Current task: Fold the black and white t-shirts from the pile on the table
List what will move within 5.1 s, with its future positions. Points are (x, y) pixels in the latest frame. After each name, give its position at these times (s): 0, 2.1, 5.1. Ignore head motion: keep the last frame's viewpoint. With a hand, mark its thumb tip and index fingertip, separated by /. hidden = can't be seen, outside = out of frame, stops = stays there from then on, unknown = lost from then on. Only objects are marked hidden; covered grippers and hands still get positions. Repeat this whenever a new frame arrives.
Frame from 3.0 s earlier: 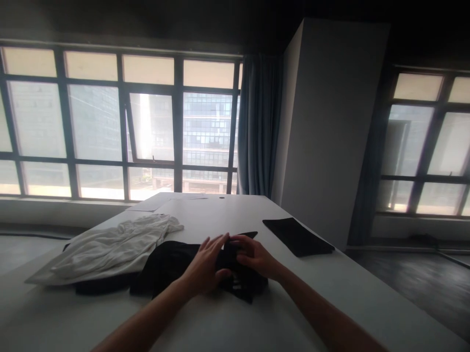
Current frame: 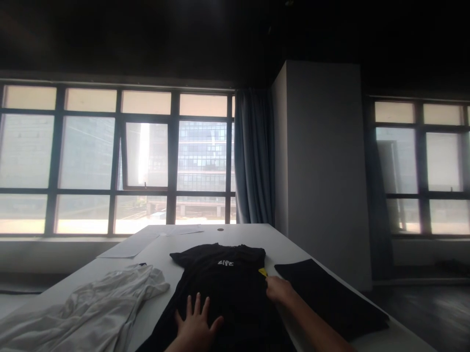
black t-shirt with white and yellow print: (222, 298) (230, 336) outside
left hand: (223, 317)/(207, 299) outside (226, 255)/(224, 247)
right hand: (261, 289)/(260, 286) outside (263, 289)/(262, 287)

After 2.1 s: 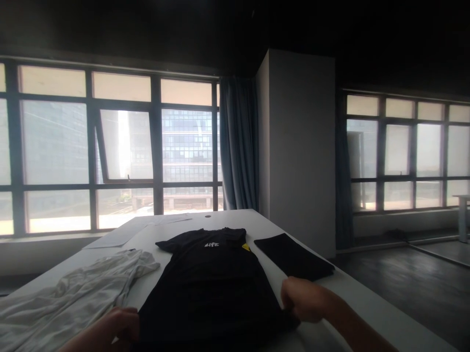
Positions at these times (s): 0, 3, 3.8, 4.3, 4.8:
black t-shirt with white and yellow print: (211, 288) (225, 308) stops
left hand: (121, 345)/(131, 341) (211, 234)/(210, 229) (210, 253)/(205, 246) (212, 248)/(205, 241) (207, 269)/(207, 259)
right hand: (304, 314)/(287, 318) (243, 258)/(242, 257) (243, 258)/(242, 255) (248, 247)/(246, 247) (245, 256)/(243, 247)

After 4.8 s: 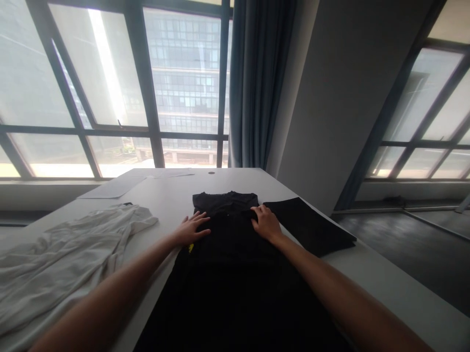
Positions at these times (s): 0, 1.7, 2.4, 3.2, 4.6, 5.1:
black t-shirt with white and yellow print: (229, 266) (219, 256) (219, 255) (218, 263) (218, 243) (217, 242)
left hand: (210, 230)/(210, 218) (208, 226)/(209, 220) (206, 226)/(207, 220) (200, 218)/(201, 216) (199, 216)/(201, 214) (198, 235)/(199, 223)
right hand: (253, 218)/(251, 209) (211, 212)/(215, 204) (210, 211)/(214, 204) (206, 218)/(208, 211) (208, 203)/(207, 199) (234, 228)/(238, 216)

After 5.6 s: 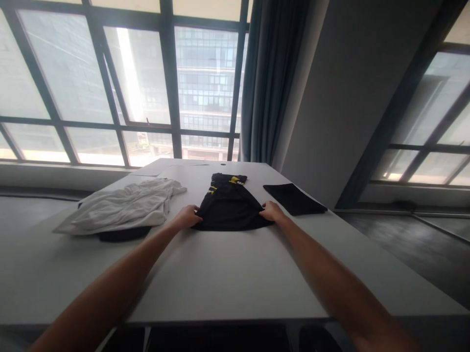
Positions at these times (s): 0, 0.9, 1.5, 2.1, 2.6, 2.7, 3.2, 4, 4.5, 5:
black t-shirt with white and yellow print: (230, 205) (227, 209) (232, 210) (232, 212) (228, 207) (229, 208) (231, 212) (233, 213) (234, 208) (233, 219)
left hand: (200, 220)/(200, 212) (199, 228)/(199, 228) (223, 219)/(224, 220) (228, 219)/(230, 219) (230, 231)/(235, 228) (231, 235)/(235, 227) (210, 238)/(215, 239) (207, 249)/(218, 233) (217, 225)/(213, 229) (216, 208)/(210, 201)
right hand: (261, 214)/(262, 209) (244, 225)/(239, 218) (247, 223)/(246, 221) (230, 208)/(226, 200) (229, 196)/(225, 197) (233, 199)/(227, 200) (231, 204)/(229, 199) (254, 211)/(245, 207) (261, 230)/(254, 230) (251, 212)/(251, 205)

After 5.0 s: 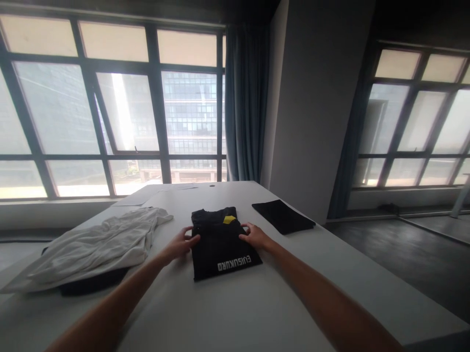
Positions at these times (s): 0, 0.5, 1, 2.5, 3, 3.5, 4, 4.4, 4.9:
black t-shirt with white and yellow print: (221, 243) (220, 240) (220, 237) (221, 244) (220, 240) (217, 235) (216, 232) stops
left hand: (201, 234)/(196, 226) (197, 240)/(197, 227) (224, 265)/(217, 246) (212, 219)/(206, 216) (210, 215)/(202, 209) (198, 214)/(193, 209) (194, 267)/(202, 246) (200, 249)/(202, 249) (194, 209)/(193, 214)
right hand: (240, 234)/(239, 225) (243, 236)/(240, 229) (229, 242)/(231, 232) (222, 217)/(225, 213) (223, 211)/(228, 206) (233, 212)/(235, 209) (244, 244)/(238, 230) (245, 249)/(240, 245) (238, 205)/(237, 205)

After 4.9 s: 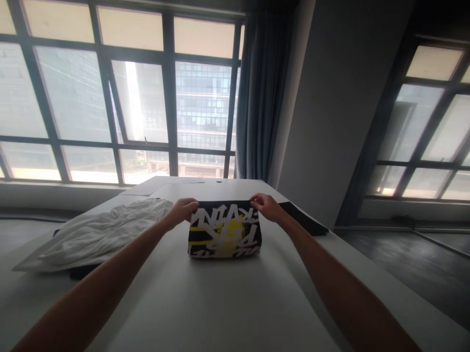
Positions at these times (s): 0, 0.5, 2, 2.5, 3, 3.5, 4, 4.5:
black t-shirt with white and yellow print: (224, 230) (221, 237) (222, 238) (262, 205) (295, 212) (294, 213) (280, 206) (280, 206)
left hand: (203, 206)/(201, 211) (204, 233)/(207, 225) (199, 243)/(200, 234) (200, 245)/(200, 237) (201, 245)/(200, 237) (201, 246)/(200, 237) (201, 246)/(200, 238) (140, 222)/(138, 224)
right hand: (248, 205)/(248, 205) (240, 230)/(238, 226) (241, 230)/(244, 220) (271, 188)/(266, 182) (272, 213)/(275, 208) (280, 223)/(287, 218) (266, 221)/(266, 217) (264, 222)/(265, 225)

